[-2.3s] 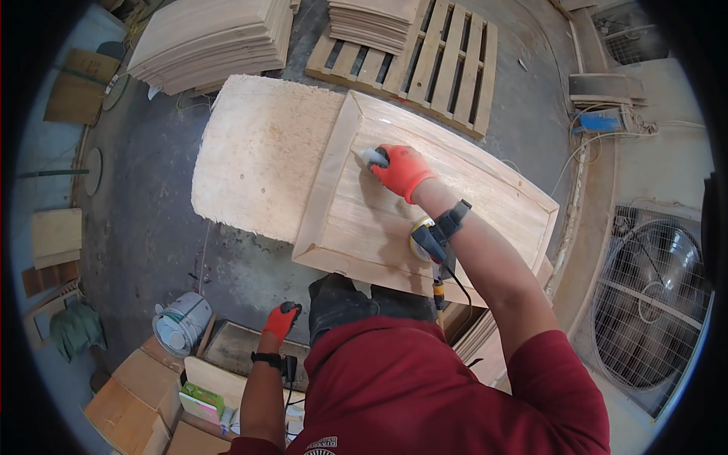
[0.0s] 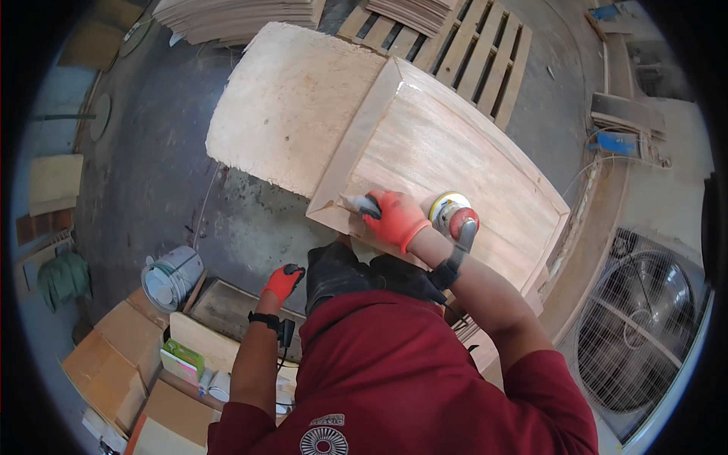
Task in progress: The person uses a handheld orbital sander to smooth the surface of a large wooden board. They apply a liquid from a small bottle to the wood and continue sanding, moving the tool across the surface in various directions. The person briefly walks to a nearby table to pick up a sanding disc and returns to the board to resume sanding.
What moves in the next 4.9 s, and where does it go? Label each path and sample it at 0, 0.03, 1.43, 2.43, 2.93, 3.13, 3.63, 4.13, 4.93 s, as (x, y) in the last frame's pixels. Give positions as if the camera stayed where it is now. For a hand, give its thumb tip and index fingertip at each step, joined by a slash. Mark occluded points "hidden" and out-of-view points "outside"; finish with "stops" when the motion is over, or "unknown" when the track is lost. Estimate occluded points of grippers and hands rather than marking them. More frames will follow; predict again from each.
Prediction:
small white glue bottle: (362, 205) (366, 202) (466, 316) (316, 172) (282, 112) (276, 113) stops
red and yellow orbital sander: (457, 220) (457, 220) (457, 220) (457, 220) (457, 220) (457, 220) (457, 220) (447, 215) (339, 228)
left hand: (300, 271)/(299, 273) (299, 270)/(298, 272) (332, 256)/(328, 248) (309, 168)/(322, 164) (288, 117)/(279, 112) (281, 118)/(267, 113) (246, 161)/(234, 167) (282, 193)/(278, 185) (308, 188)/(309, 205)
right hand: (365, 218)/(368, 206) (366, 216)/(370, 205) (454, 309)/(452, 299) (319, 199)/(343, 167) (459, 252)/(476, 240) (480, 256)/(501, 248) (459, 231)/(482, 217) (434, 214)/(470, 199) (331, 244)/(363, 217)

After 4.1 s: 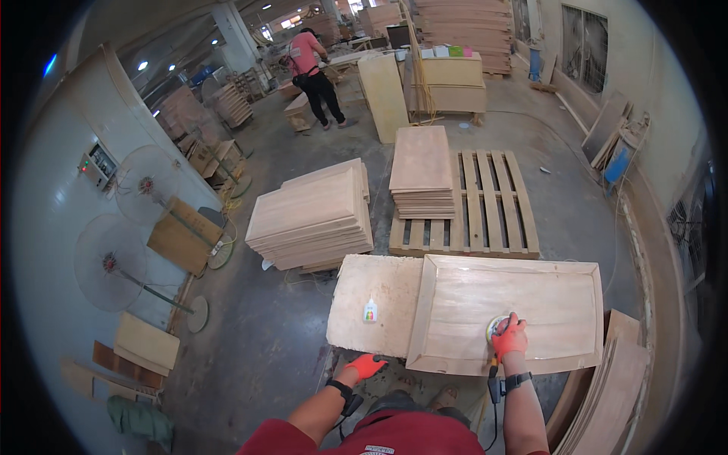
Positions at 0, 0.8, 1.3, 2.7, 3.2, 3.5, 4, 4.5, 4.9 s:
red and yellow orbital sander: (502, 332) (430, 365) (434, 356) (433, 333) (429, 314) (426, 273) (444, 256) (427, 277) (440, 273)
left hand: (387, 361)/(383, 359) (405, 353)/(408, 366) (408, 349)/(408, 365) (409, 350)/(414, 369) (409, 364)/(411, 374) (409, 373)/(413, 377) (408, 374)/(405, 380) stops
right hand: (495, 337)/(515, 314) (427, 379)/(444, 355) (427, 373)/(438, 348) (433, 346)/(446, 322) (429, 330)/(434, 305) (429, 281)/(432, 264) (445, 262)/(452, 246) (431, 285)/(434, 266) (440, 283)/(445, 267)

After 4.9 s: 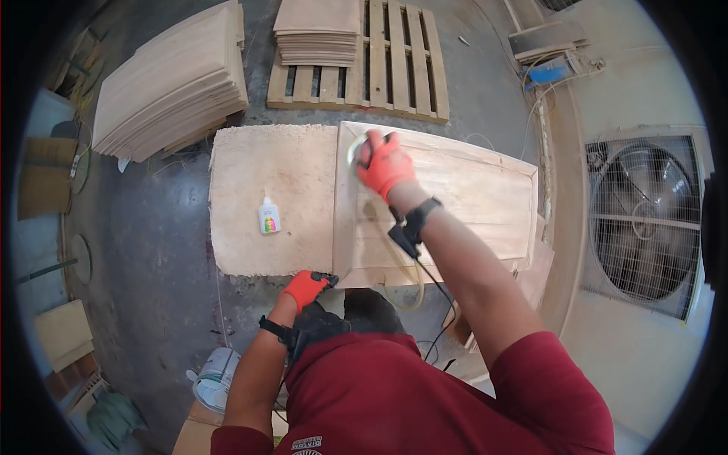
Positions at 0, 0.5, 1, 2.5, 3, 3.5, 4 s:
red and yellow orbital sander: (364, 155) (376, 226) (418, 258) (529, 255) (526, 253) (525, 261) (533, 219)
left hand: (325, 282)/(323, 283) (321, 263)/(322, 261) (350, 248)/(345, 210) (342, 233)/(329, 193) (335, 231)/(326, 189) (343, 233)/(333, 191) (355, 244)/(333, 201)
right hand: (361, 166)/(367, 144) (373, 236)/(383, 208) (412, 270)/(431, 245) (526, 259)/(536, 252) (524, 259)/(530, 253) (524, 261)/(533, 257) (530, 223)/(540, 213)

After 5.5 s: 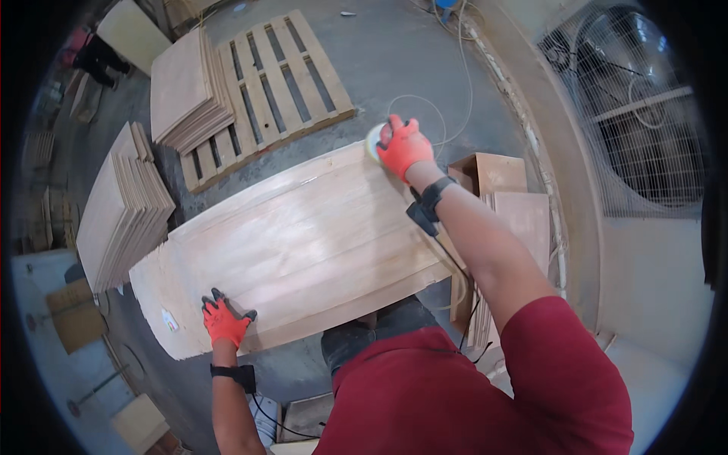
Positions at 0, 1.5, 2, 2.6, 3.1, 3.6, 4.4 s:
red and yellow orbital sander: (383, 140) (177, 242) (310, 160) (426, 188) (299, 284) (247, 420) outside
left hand: (252, 315)/(213, 291) (259, 322)/(235, 297) (257, 330)/(223, 296) (256, 317)/(223, 284) (278, 356)/(269, 335) (253, 420)/(259, 408) outside/(257, 452)
right hand: (385, 139)/(394, 120) (177, 244)/(175, 226) (309, 159)/(315, 142) (434, 193)/(447, 171) (298, 292)/(298, 266) (254, 422)/(228, 408) (240, 454)/(213, 452)

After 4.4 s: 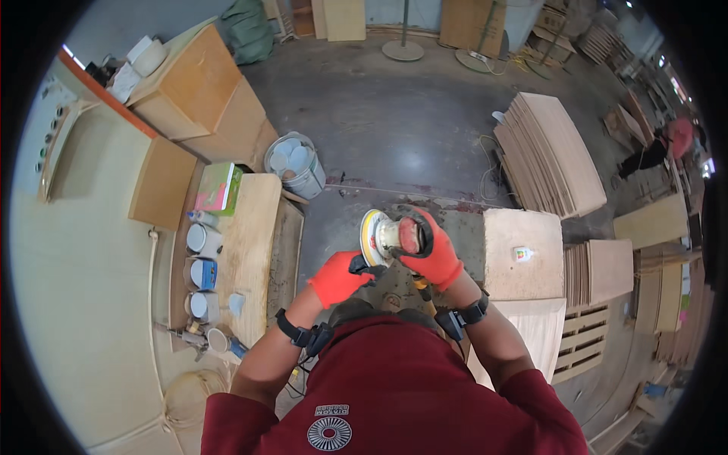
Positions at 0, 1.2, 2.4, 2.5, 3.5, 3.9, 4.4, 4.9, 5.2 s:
red and yellow orbital sander: (397, 237) (393, 230) (352, 248) (350, 248) (315, 207) (313, 219) (330, 229) (337, 244) (365, 279)
worn sanding disc: (364, 239) (283, 185) (292, 162) (292, 162) (292, 162) (292, 162) (292, 162) hidden hidden
fresh blue sanding disc: (200, 273) (200, 273) (200, 273) (200, 273) (200, 273) (200, 277) (201, 276) (219, 257) (232, 243)
left hand: (370, 277)/(375, 264) (266, 182)/(263, 188) (263, 175)/(266, 184) (263, 182)/(265, 190) (205, 273)/(204, 276) (210, 273)/(205, 271) (209, 280)/(202, 280) (191, 300)/(189, 298) (223, 245)/(223, 241)
right hand: (399, 257)/(412, 208) (399, 213)/(395, 209) (361, 226)/(363, 225) (361, 226)/(363, 226) (313, 182)/(316, 184) (310, 192)/(318, 196) (330, 203)/(335, 208) (336, 221)/(337, 221) (375, 262)/(375, 259)

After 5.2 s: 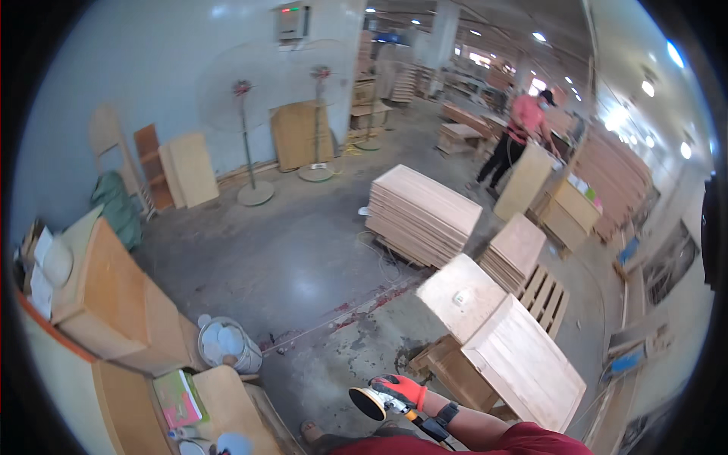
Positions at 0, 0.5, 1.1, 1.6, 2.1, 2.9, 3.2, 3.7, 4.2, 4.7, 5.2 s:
red and yellow orbital sander: (380, 400) (474, 394) (483, 371) (522, 343) (533, 329) (533, 312) (525, 312) (510, 361) (506, 382) (505, 371) (477, 355)
fresh blue sanding disc: (233, 445) (460, 370) (480, 348) (497, 317) (514, 315) (530, 291) (522, 295) hidden hidden hidden hidden
left hand: (226, 450)/(222, 447) (436, 365)/(438, 359) (490, 342)/(499, 356) (498, 306)/(506, 319) (515, 307)/(523, 321) (526, 285)/(535, 304) (522, 291)/(531, 307) (476, 315)/(475, 322) (444, 340)/(441, 343) (425, 331)/(416, 336) (452, 336)/(451, 357)
right hand: (378, 384)/(372, 383) (480, 379)/(472, 374) (492, 364)/(487, 358) (524, 342)/(533, 333) (527, 334)/(548, 325) (524, 322)/(548, 305) (517, 324)/(540, 307) (506, 362)/(522, 356) (504, 383)/(519, 378) (504, 372)/(519, 365) (469, 361)/(485, 350)

